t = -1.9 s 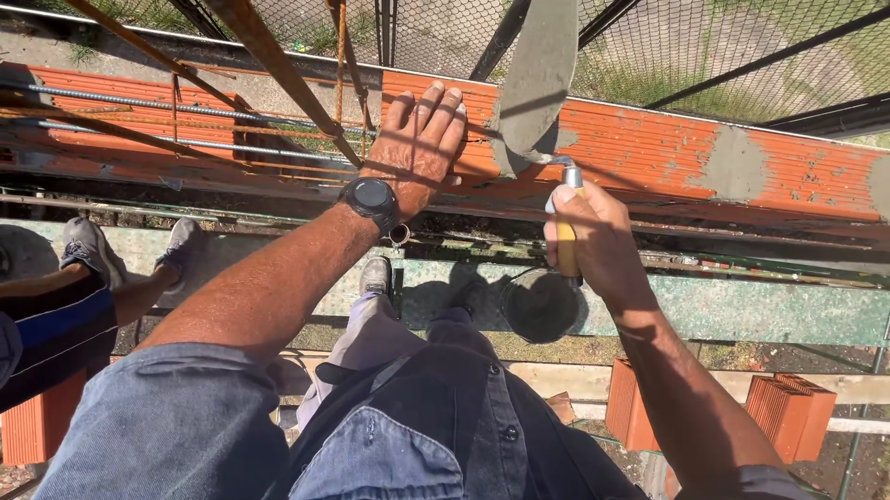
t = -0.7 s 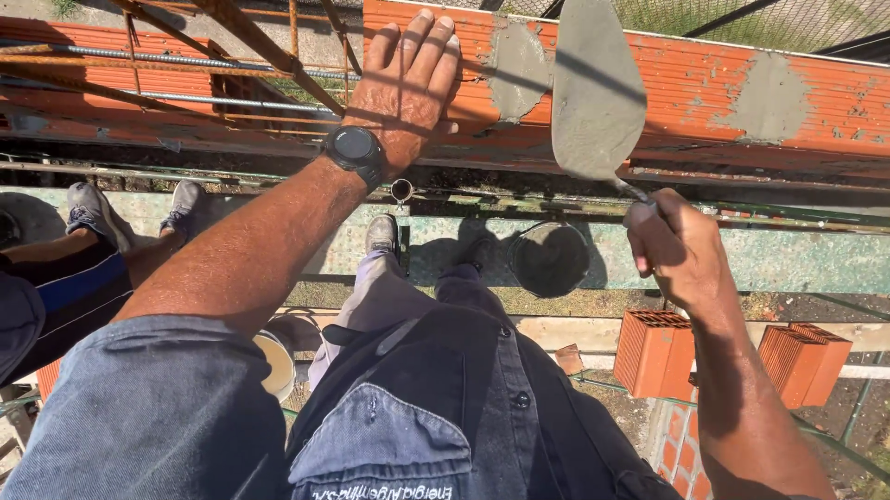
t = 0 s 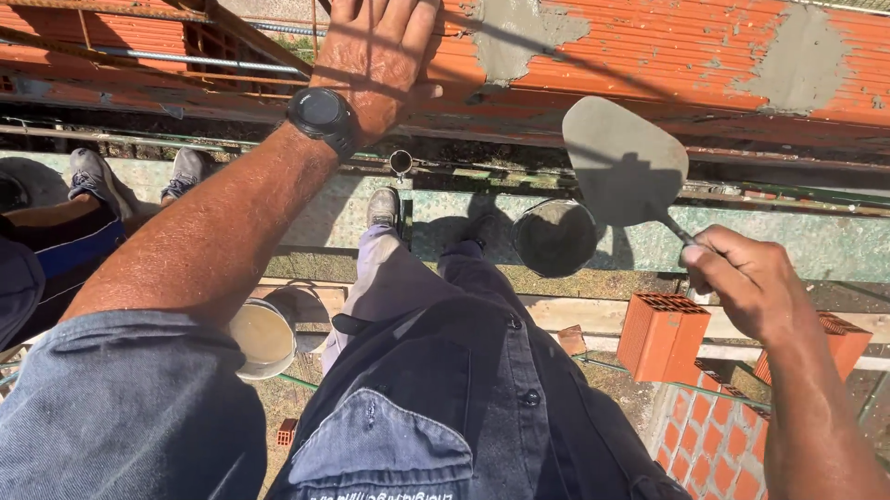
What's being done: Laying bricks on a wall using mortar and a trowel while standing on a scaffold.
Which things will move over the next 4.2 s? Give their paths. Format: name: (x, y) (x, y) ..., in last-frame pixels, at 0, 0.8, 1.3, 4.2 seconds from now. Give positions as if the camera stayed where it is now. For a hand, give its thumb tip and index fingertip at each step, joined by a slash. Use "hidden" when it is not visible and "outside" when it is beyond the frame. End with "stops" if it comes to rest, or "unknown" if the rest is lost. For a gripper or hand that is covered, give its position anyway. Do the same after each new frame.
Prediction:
steel trowel with yellow handle: (629, 169) (546, 220) (595, 222) (607, 257)
left hand: (432, 87)/(427, 11) (437, 104)/outside (431, 90)/outside (417, 121)/(432, 26)
right hand: (693, 249)/(699, 283) (587, 255)/(626, 262) (638, 266)/(665, 280) (601, 293)/(591, 300)

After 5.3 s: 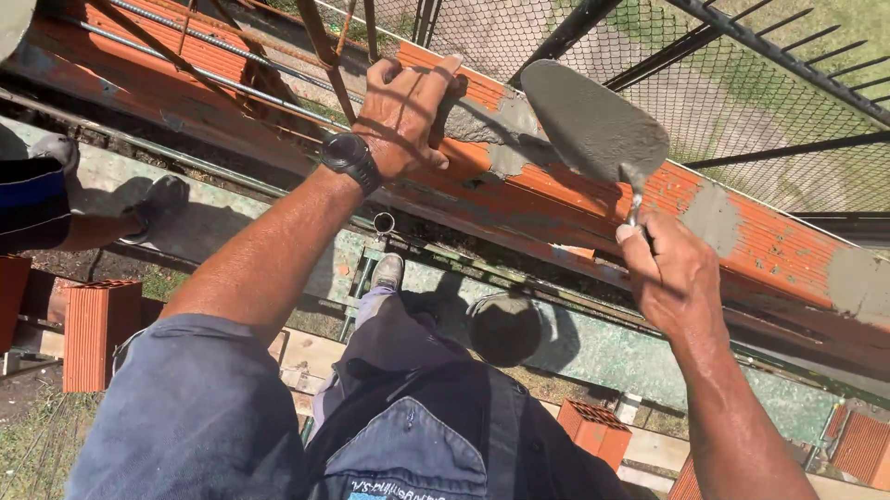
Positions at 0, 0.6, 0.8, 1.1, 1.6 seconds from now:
steel trowel with yellow handle: (604, 132) (502, 160) (495, 152) (486, 145) (539, 158)
left hand: (445, 164)/(452, 58) (447, 162)/(453, 58) (440, 156)/(455, 61) (448, 137)/(454, 66) (441, 172)/(454, 70)
right hand: (628, 231)/(630, 240) (563, 200)/(576, 217) (543, 183)/(568, 202) (528, 167)/(556, 184) (596, 193)/(612, 209)

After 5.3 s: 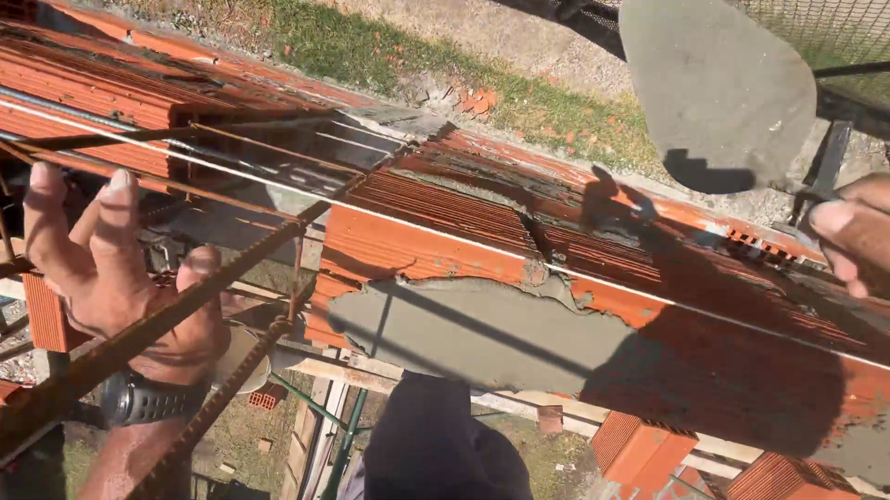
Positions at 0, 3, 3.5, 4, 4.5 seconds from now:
steel trowel with yellow handle: (726, 104) outside (669, 448) (604, 404) (548, 358)
left hand: (203, 252)/(120, 179) (191, 288)/(116, 216) (139, 448)/(119, 403) (416, 430)/(411, 418) (417, 480)/(422, 459)
right hand: (815, 203)/(826, 241) outside outside (640, 487)/(638, 467) (534, 378)/(541, 372)

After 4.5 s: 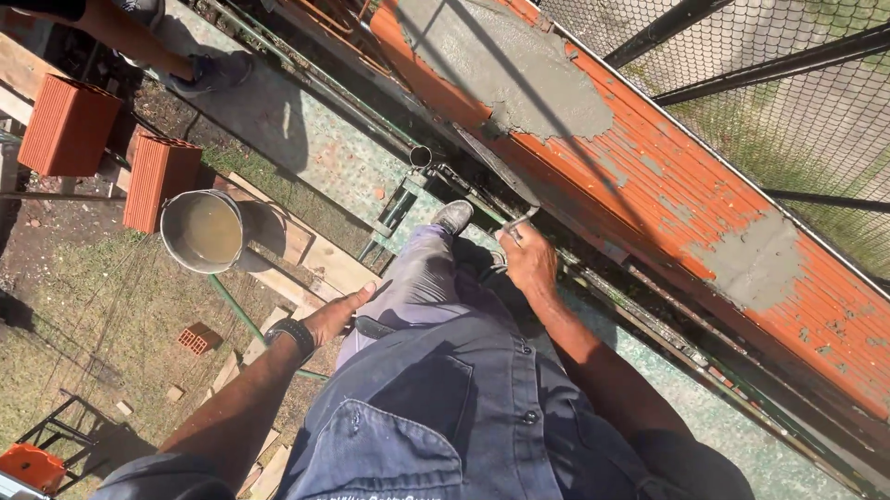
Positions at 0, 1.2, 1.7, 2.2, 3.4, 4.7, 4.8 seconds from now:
steel trowel with yellow handle: (517, 222) hidden hidden (452, 251) (308, 251) (301, 240) (300, 240)
left hand: (382, 278)/(383, 291) (365, 288)/(369, 298) (305, 300)/(304, 309) (346, 222)/(347, 249) (317, 289)/(321, 291) (308, 273)/(316, 275) (307, 274)/(314, 274)

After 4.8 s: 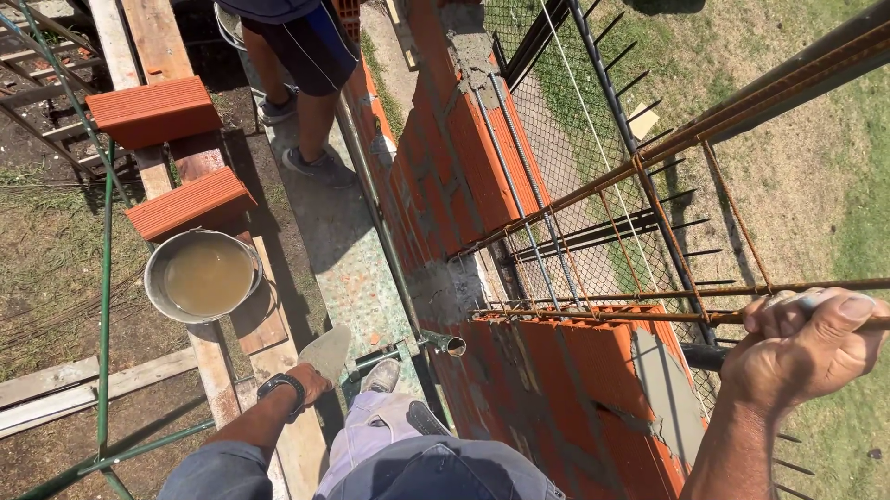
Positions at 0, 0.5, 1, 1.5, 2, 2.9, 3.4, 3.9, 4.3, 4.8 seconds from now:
left hand: (308, 394)/(315, 399) (307, 388)/(318, 392) (319, 394)/(320, 390) (309, 393)/(322, 392) (330, 396)/(322, 392) (325, 382)/(310, 382) (324, 377)/(312, 377) (324, 373)/(313, 373) (317, 390)/(321, 384) (324, 378)/(311, 377)
right hand: (864, 297)/(824, 314) (864, 301)/(824, 318) (863, 302)/(822, 318) (866, 302)/(822, 319) (869, 302)/(827, 319) (850, 288)/(810, 308) (849, 287)/(818, 308) (853, 296)/(806, 318) (847, 302)/(804, 330) (843, 297)/(801, 326)

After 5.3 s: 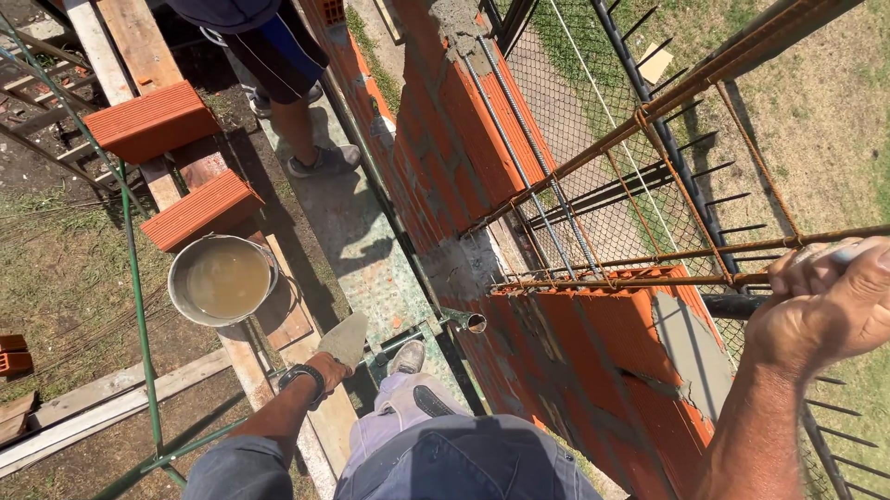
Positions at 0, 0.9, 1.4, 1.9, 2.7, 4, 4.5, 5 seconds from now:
steel trowel with yellow handle: (343, 343) (347, 340) (336, 336) (237, 301) (275, 401) hidden hidden (295, 430)
left hand: (354, 372)/(343, 373) (361, 361)/(345, 367) (350, 353)/(334, 365) (166, 340)/(249, 323) (201, 438)/(273, 416) unknown
right hand: (880, 251)/(836, 287) (889, 250)/(836, 283) outside/(820, 277) (814, 225)/(786, 251) (885, 243)/(832, 255) outside (771, 18)/(741, 23) (773, 21)/(751, 22)

